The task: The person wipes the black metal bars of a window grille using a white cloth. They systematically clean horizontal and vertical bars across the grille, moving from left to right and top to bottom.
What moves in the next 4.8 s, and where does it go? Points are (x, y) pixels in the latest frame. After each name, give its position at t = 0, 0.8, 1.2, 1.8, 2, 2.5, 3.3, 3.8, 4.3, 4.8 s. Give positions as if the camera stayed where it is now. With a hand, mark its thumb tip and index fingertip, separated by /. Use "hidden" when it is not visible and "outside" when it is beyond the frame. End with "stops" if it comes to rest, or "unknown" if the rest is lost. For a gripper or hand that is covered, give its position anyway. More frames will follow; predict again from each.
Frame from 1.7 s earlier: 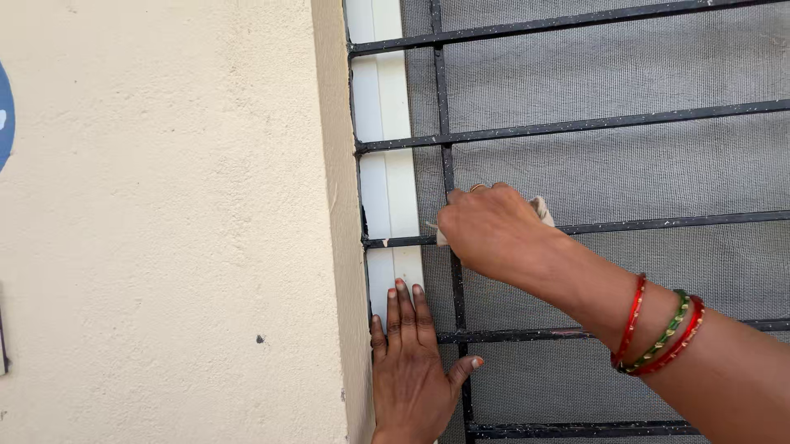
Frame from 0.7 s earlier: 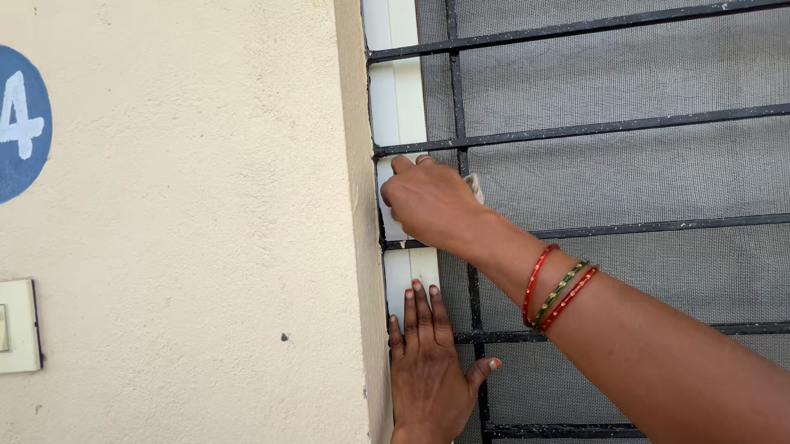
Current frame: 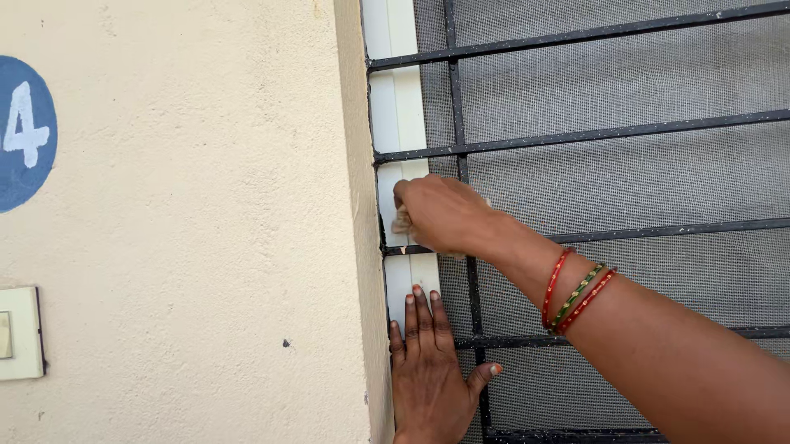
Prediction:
white cleaning cloth: (407, 221) (396, 206) (394, 204) (379, 150) (497, 127) (489, 91) (414, 144) (382, 54) (516, 31) (607, 22)
left hand: (502, 357)/(427, 296) (504, 358)/(427, 297) (503, 359)/(426, 298) (506, 307)/(422, 246) (504, 271)/(424, 211) (508, 257)/(425, 198) (509, 252)/(427, 193) (511, 255)/(425, 199) (513, 250)/(427, 188) (566, 229)/(471, 173)
right hand: (419, 234)/(422, 229) (412, 222)/(382, 202) (428, 212)/(398, 197) (396, 167)/(386, 145) (430, 146)/(436, 143) (423, 137)/(431, 126) (435, 133)/(436, 133) (416, 71)/(405, 58) (531, 57)/(526, 32) (626, 58)/(623, 12)

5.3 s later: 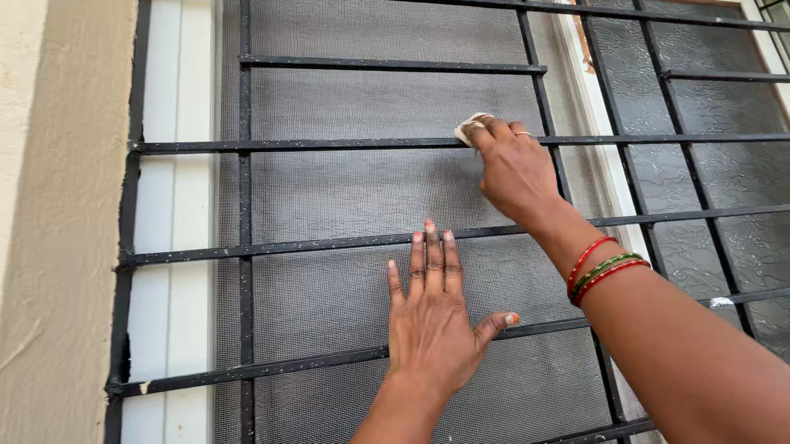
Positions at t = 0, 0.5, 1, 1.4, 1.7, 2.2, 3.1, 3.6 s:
white cleaning cloth: (473, 128) (624, 139) (633, 218) (618, 230) (647, 214) (493, 220) (499, 330) (409, 347)
left hand: (513, 315)/(436, 235) (521, 318)/(445, 242) (521, 319)/(446, 242) (522, 319)/(447, 242) (519, 319)/(445, 244) (521, 334)/(443, 255) (387, 397)/(329, 325) (331, 415)/(296, 353)
right hand: (497, 159)/(476, 128) (634, 150)/(627, 137) (608, 205)/(601, 199) (601, 212)/(576, 207) (658, 233)/(634, 210) (529, 248)/(494, 223) (482, 341)/(469, 324) (399, 345)/(402, 346)

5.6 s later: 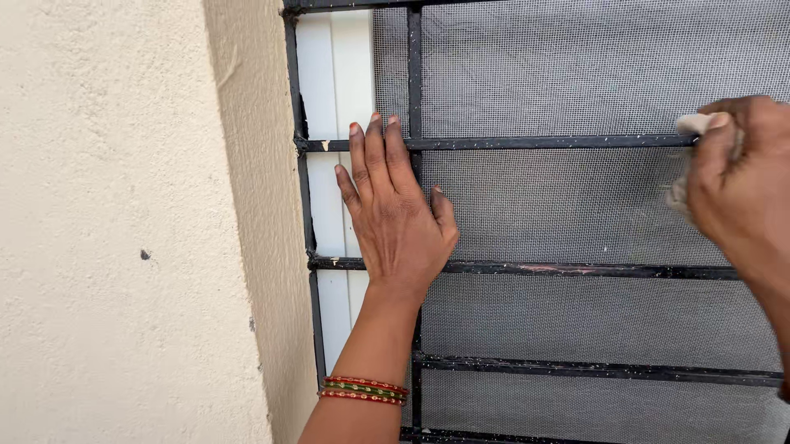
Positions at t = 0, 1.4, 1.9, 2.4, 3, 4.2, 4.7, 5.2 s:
white cleaning cloth: hidden hidden (439, 200) (432, 224) (424, 250) (549, 265) (705, 283) (745, 262)
left hand: (433, 195)/(390, 123) (432, 231)/(385, 178) (421, 232)/(383, 176) (430, 234)/(389, 183) (437, 303)/(390, 222) (521, 301)/(508, 255) (522, 295)/(506, 257) (627, 300)/(616, 258)

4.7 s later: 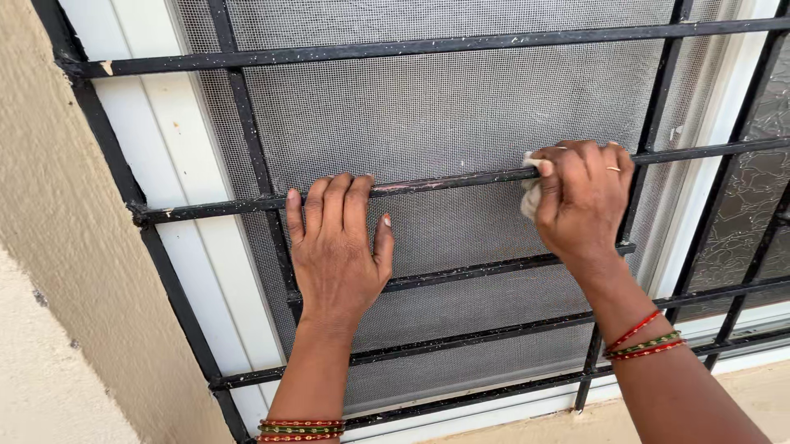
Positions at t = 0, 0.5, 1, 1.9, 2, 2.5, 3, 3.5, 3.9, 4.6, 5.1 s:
white cleaning cloth: (536, 181) (563, 158) (636, 168) (630, 267) (649, 312) (585, 284) (573, 262) (500, 293) (454, 269) (535, 259) (396, 279)
left hand: (384, 217)/(365, 182) (475, 207)/(463, 169) (522, 207)/(519, 164) (528, 207)/(516, 162) (528, 207)/(516, 162) (536, 199)/(521, 159) (477, 249)/(449, 200) (393, 279)/(379, 275) (388, 284)/(379, 275) (392, 283)/(379, 271) (379, 302)/(370, 265)
right hand: (546, 158)/(540, 159) (559, 165)/(561, 150) (656, 155)/(648, 124) (636, 267)/(619, 246) (646, 286)/(619, 272) (522, 270)/(519, 247) (572, 252)/(569, 242) (436, 278)/(439, 260) (458, 282)/(452, 265) (526, 257)/(532, 247) (395, 295)/(390, 269)

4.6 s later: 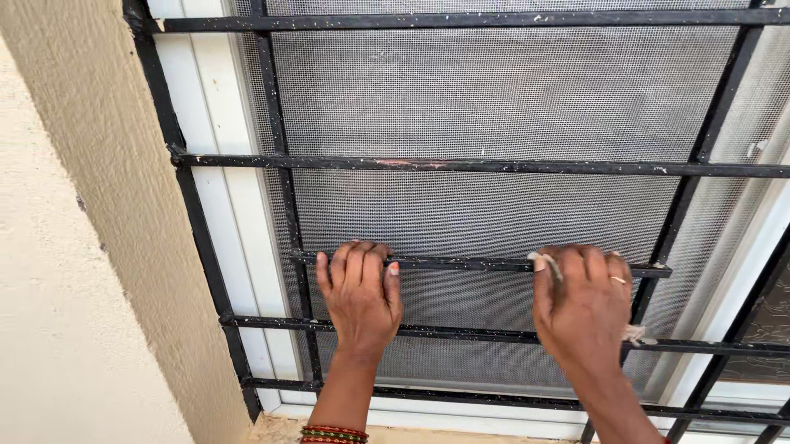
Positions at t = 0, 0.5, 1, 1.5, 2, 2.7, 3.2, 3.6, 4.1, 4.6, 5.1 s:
white cleaning cloth: (548, 265) (395, 258) (530, 274) (364, 259) (360, 264) (390, 327) (355, 324) (527, 337) (332, 323) (436, 332) (299, 291)
left hand: (394, 262)/(385, 250) (379, 278)/(376, 241) (314, 330)/(302, 286) (318, 351)/(285, 309) (306, 353)/(285, 312) (311, 352)/(285, 314) (300, 352)/(282, 313) (306, 353)/(284, 314) (307, 352)/(285, 313) (307, 355)/(283, 315) (309, 359)/(283, 315)
right hand: (538, 262)/(547, 253) (391, 273)/(391, 247) (536, 270)/(538, 260) (362, 269)/(367, 246) (369, 275)/(363, 246) (390, 328)/(389, 309) (358, 339)/(360, 317) (522, 339)/(528, 322) (331, 344)/(339, 312) (439, 360)/(435, 320) (311, 326)/(292, 294)

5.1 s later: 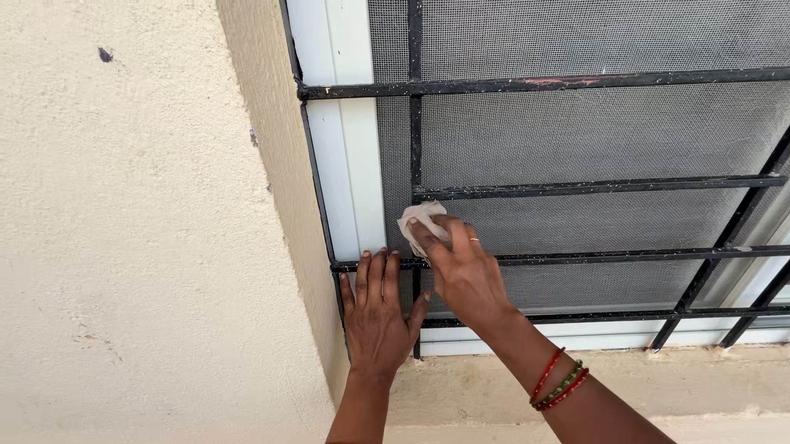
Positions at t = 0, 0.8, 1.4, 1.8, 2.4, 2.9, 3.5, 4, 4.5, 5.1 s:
white cleaning cloth: (422, 226) (350, 261) (419, 313) (363, 323) (456, 307) (565, 314) (497, 318) (564, 316) (529, 313) (613, 291)
left hand: (425, 293)/(392, 254) (410, 381)/(374, 342) (410, 403)/(366, 359) (399, 401)/(368, 359) (442, 375)/(424, 333) (451, 360)/(436, 321) (474, 349)/(464, 310) (467, 351)/(463, 310) stops
right hand: (437, 259)/(418, 229) (371, 287)/(350, 255) (439, 334)/(419, 308) (385, 345)/(363, 318) (468, 327)/(450, 293) (577, 327)/(566, 301) (501, 333)/(502, 305) (569, 327)/(559, 304) (525, 317)/(524, 297) (610, 290)/(603, 281)

